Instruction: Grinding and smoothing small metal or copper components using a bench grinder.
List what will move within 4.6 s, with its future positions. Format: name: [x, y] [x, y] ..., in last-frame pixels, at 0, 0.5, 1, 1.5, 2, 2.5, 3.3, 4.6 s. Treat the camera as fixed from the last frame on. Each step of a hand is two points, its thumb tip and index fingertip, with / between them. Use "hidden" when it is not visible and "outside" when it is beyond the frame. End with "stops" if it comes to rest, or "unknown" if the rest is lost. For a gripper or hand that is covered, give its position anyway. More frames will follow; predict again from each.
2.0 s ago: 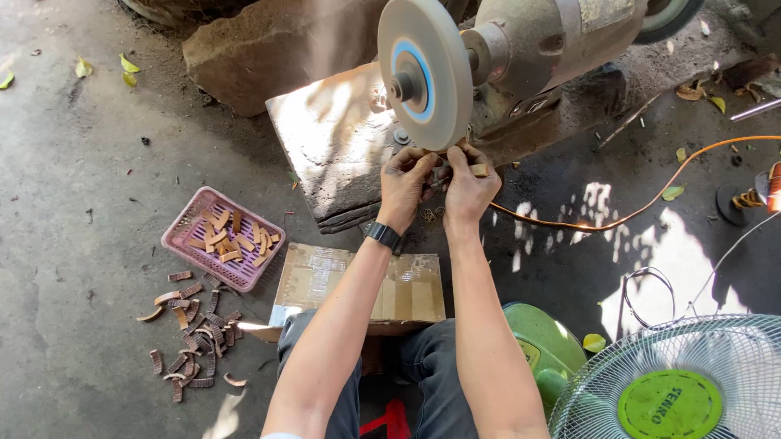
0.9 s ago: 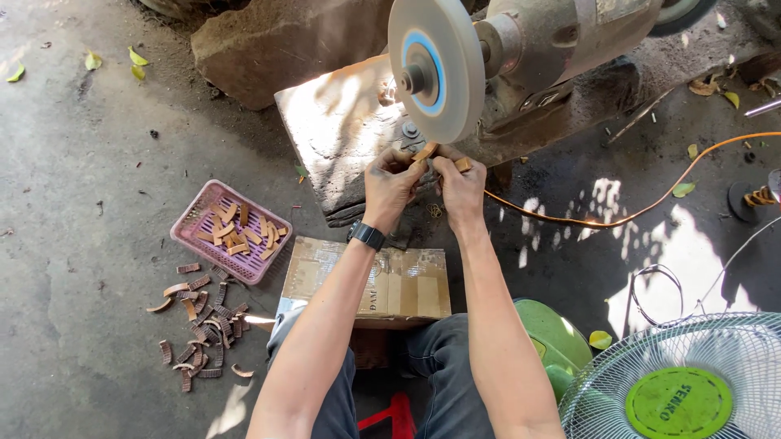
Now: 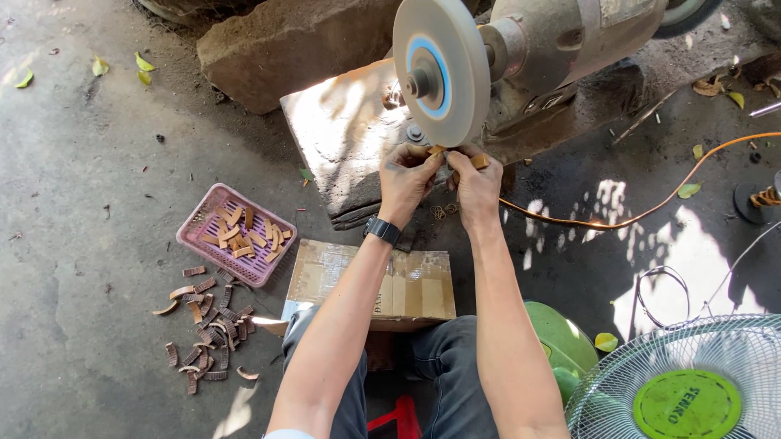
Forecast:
small curved copper-brown piece: [437, 150] [437, 162] [436, 148] [426, 145] [432, 150] [431, 152] [431, 148] [426, 162]
bunch of smooth tan curved pieces: [480, 161] [467, 166] [479, 167] [464, 163] [471, 161] [471, 163] [469, 162] [461, 170]
left hand: [439, 154]/[431, 158] [424, 169]/[418, 148] [424, 150]/[425, 152] [416, 155]/[415, 153] [434, 153]/[430, 157] [433, 156]/[425, 161] [429, 157]/[423, 162] [423, 173]/[419, 161]
right hand: [452, 152]/[446, 144] [439, 162]/[436, 151] [450, 150]/[452, 145] [438, 147]/[437, 149] [445, 151]/[436, 146] [446, 153]/[439, 142] [442, 157]/[439, 143] [431, 169]/[430, 166]

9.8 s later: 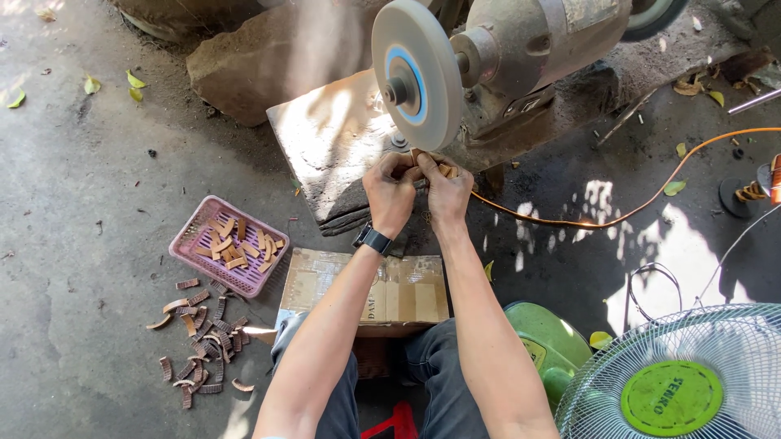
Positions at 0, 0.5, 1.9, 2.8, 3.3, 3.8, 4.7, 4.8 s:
small curved copper-brown piece: [415, 154] [414, 153] [409, 170] [420, 145] [418, 151] [418, 153] [433, 150] [436, 148]
bunch of smooth tan curved pieces: [447, 169] [446, 169] hidden [459, 160] [456, 160] [453, 165] [474, 159] [474, 159]
left hand: [415, 167]/[412, 163] [417, 167]/[413, 163] [407, 182]/[389, 164] [419, 152]/[415, 151] [416, 159]/[412, 158] [416, 164]/[412, 165] [435, 155]/[429, 156] [438, 155]/[431, 155]
right hand: [423, 155]/[422, 152] [424, 154]/[422, 153] [418, 168]/[417, 170] [437, 143]/[438, 139] [430, 153]/[426, 144] [428, 160]/[424, 147] [446, 151]/[443, 136] [446, 153]/[442, 140]

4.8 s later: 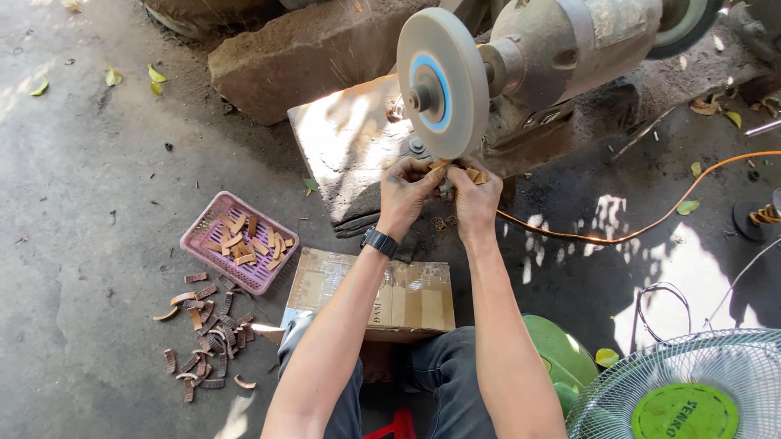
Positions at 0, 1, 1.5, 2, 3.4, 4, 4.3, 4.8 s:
small curved copper-brown piece: [439, 163] [423, 183] [433, 173] [416, 170] [433, 169] [435, 170] [427, 172] [297, 219]
bunch of smooth tan curved pieces: [476, 176] [447, 192] [464, 186] [451, 186] [468, 185] [476, 184] [470, 186] [359, 212]
left hand: [441, 170]/[434, 170] [418, 192]/[416, 175] [421, 173]/[421, 172] [411, 177]/[409, 179] [430, 182]/[423, 182] [433, 179]/[424, 180] [422, 184]/[415, 183] [304, 202]/[313, 200]
right hand: [449, 169]/[445, 156] [427, 193]/[424, 185] [440, 180]/[441, 172] [430, 170]/[430, 170] [443, 181]/[443, 164] [447, 180]/[445, 164] [438, 182]/[435, 170] [317, 190]/[322, 211]

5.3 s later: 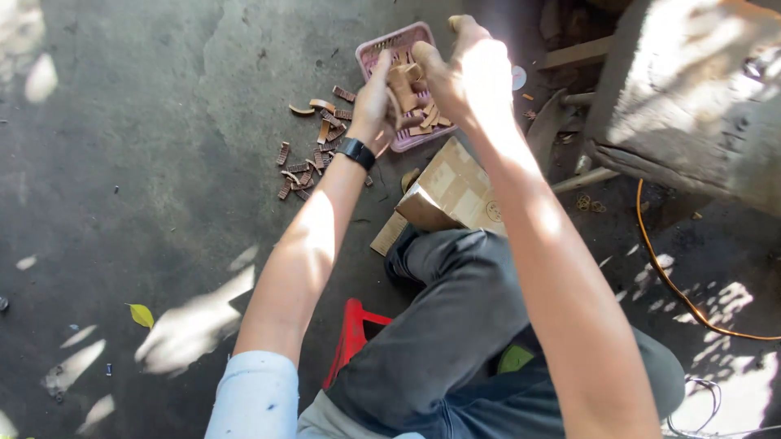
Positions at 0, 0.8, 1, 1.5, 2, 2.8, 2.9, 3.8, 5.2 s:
curved brown ridged piece: [322, 105] [322, 105] [322, 105] [322, 105] [349, 91] [400, 65] [442, 24] [719, 158] [762, 99]
bunch of curved brown ridged pieces: hidden [331, 118] [331, 118] [321, 132] [342, 112] [387, 72] [424, 33] [645, 146] [686, 118]
left hand: [381, 54]/[407, 63] [329, 150]/[329, 153] [335, 152]/[333, 150] [335, 149]/[335, 139] [331, 117]/[326, 116] [396, 73]/[395, 73] [434, 34]/[435, 33] [655, 158]/[656, 139] [694, 126]/[704, 113]
right hand: [420, 47]/[461, 20] [386, 105]/[391, 89] [382, 102]/[384, 89] [397, 103]/[397, 82] [414, 88]/[415, 73] [468, 46]/[472, 43] [492, 19]/[497, 13] [694, 154]/[699, 150] [709, 116]/[704, 111]

